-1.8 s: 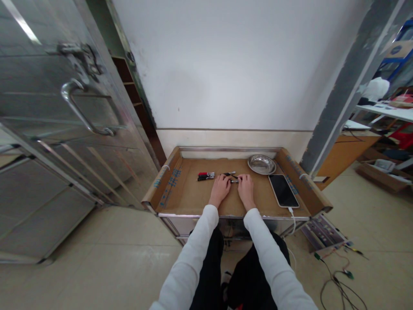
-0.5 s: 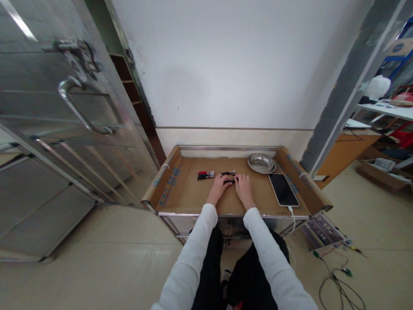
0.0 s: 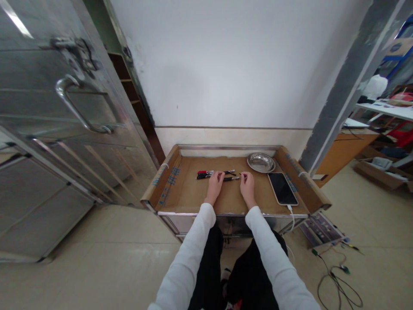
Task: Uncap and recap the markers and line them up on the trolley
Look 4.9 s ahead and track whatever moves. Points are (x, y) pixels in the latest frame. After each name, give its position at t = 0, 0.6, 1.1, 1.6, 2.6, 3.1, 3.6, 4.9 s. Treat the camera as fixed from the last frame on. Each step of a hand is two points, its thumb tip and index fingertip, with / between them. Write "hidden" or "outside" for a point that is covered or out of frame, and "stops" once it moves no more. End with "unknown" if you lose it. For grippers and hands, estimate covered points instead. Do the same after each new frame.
black marker: (230, 179) (230, 178) (230, 177) (229, 175) (230, 176) (231, 177) (229, 174) (209, 177)
left hand: (223, 175)/(224, 176) (221, 185)/(220, 186) (225, 172)/(227, 169) (229, 175)/(229, 176) (230, 177)/(230, 178) (231, 181)/(231, 178) (228, 177)/(229, 175) (215, 180)/(215, 178)
right hand: (243, 175)/(241, 175) (246, 180)/(246, 179) (240, 178)/(234, 173) (236, 177)/(232, 175) (236, 177)/(234, 176) (242, 175)/(239, 174) (242, 175)/(240, 174) (236, 181)/(240, 164)

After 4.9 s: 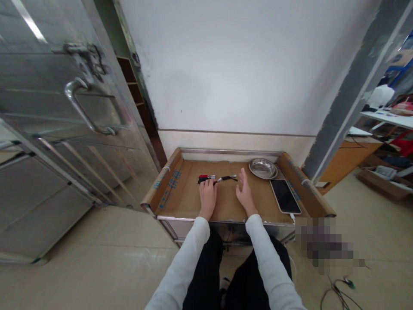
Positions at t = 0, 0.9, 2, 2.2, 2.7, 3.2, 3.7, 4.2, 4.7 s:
black marker: (206, 179) (208, 178) (226, 180) (227, 180) (224, 176) (223, 177) (227, 185) (228, 182) (230, 181)
left hand: (217, 184)/(217, 182) (203, 177)/(206, 177) (226, 180)/(225, 171) (227, 178)/(226, 170) (223, 173)/(223, 168) (221, 173)/(221, 169) (225, 186)/(226, 184) (225, 186)/(230, 180) (226, 190)/(232, 178)
right hand: (238, 186)/(243, 169) (237, 185)/(241, 170) (234, 187)/(230, 178) (232, 188)/(229, 180) (229, 188)/(228, 187) (228, 187)/(227, 187) (237, 181)/(235, 180) (234, 185)/(228, 180) (235, 184)/(230, 180)

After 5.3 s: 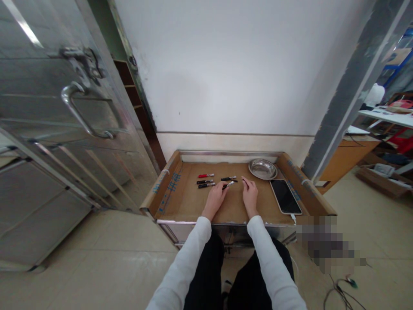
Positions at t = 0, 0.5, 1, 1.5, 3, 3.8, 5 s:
black marker: (227, 185) (228, 190) (229, 183) (229, 184) (210, 178) (206, 177) (206, 177)
left hand: (228, 188)/(229, 186) (227, 190)/(231, 186) (225, 183)/(226, 182) (227, 183)/(228, 183) (206, 182)/(208, 182) (204, 179)/(205, 179) (204, 175)/(204, 174)
right hand: (245, 182)/(241, 177) (243, 182)/(239, 177) (239, 185)/(233, 179) (239, 185)/(233, 177) (256, 185)/(252, 180) (250, 196)/(245, 189) (252, 196)/(246, 190)

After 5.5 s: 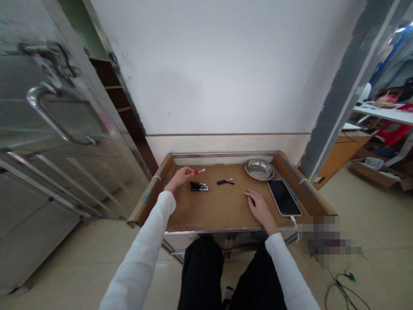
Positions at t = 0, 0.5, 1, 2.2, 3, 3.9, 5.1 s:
red marker: (197, 172) (227, 189) (219, 180) (217, 189) (226, 189) (203, 191) (199, 190)
left hand: (197, 174)/(194, 173) (224, 188)/(223, 180) (216, 178)/(214, 171) (210, 187)/(209, 184) (228, 196)/(229, 194) (200, 193)/(199, 188) (198, 189)/(201, 188)
right hand: (250, 198)/(243, 194) (238, 182)/(229, 183) (231, 188)/(228, 185) (228, 191)/(228, 185) (232, 181)/(228, 169) (234, 193)/(227, 192) (233, 195)/(227, 192)

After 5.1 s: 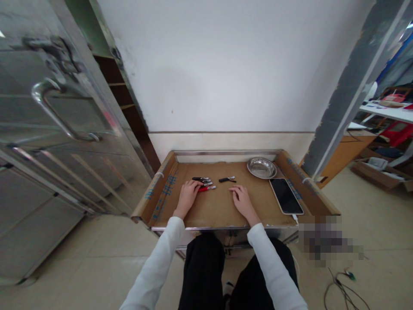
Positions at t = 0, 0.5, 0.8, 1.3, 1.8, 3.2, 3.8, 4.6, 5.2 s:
black marker: (226, 179) (226, 179) (227, 181) (240, 171) (230, 180) stops
left hand: (200, 186)/(203, 185) (201, 189)/(204, 187) (212, 188)/(216, 185) (226, 182)/(228, 174) (223, 185)/(225, 175) (209, 195)/(208, 184) (207, 194)/(208, 185) (200, 182)/(200, 180) (200, 182)/(199, 181)
right hand: (235, 192)/(229, 190) (231, 183)/(227, 176) (230, 182)/(227, 182) (243, 174)/(240, 172) (233, 180)/(230, 179) (237, 188)/(234, 187) (237, 188)/(234, 187) (237, 188)/(234, 187) (252, 190)/(252, 183)

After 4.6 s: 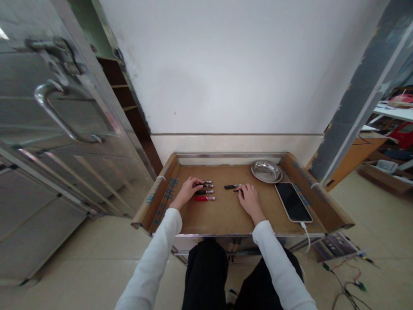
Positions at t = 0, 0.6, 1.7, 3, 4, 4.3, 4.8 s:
black marker: (205, 186) (206, 189) (208, 190) (201, 183) (222, 179) (216, 183) (233, 194)
left hand: (203, 186)/(202, 184) (202, 186)/(201, 184) (201, 188)/(201, 186) (198, 184)/(198, 184) (218, 179)/(218, 172) (211, 184)/(210, 180) (228, 199)/(232, 197)
right hand: (241, 192)/(238, 191) (256, 195)/(256, 187) (264, 181)/(263, 177) (266, 180)/(263, 179) (229, 186)/(225, 185) (233, 188)/(232, 183) (242, 188)/(236, 186)

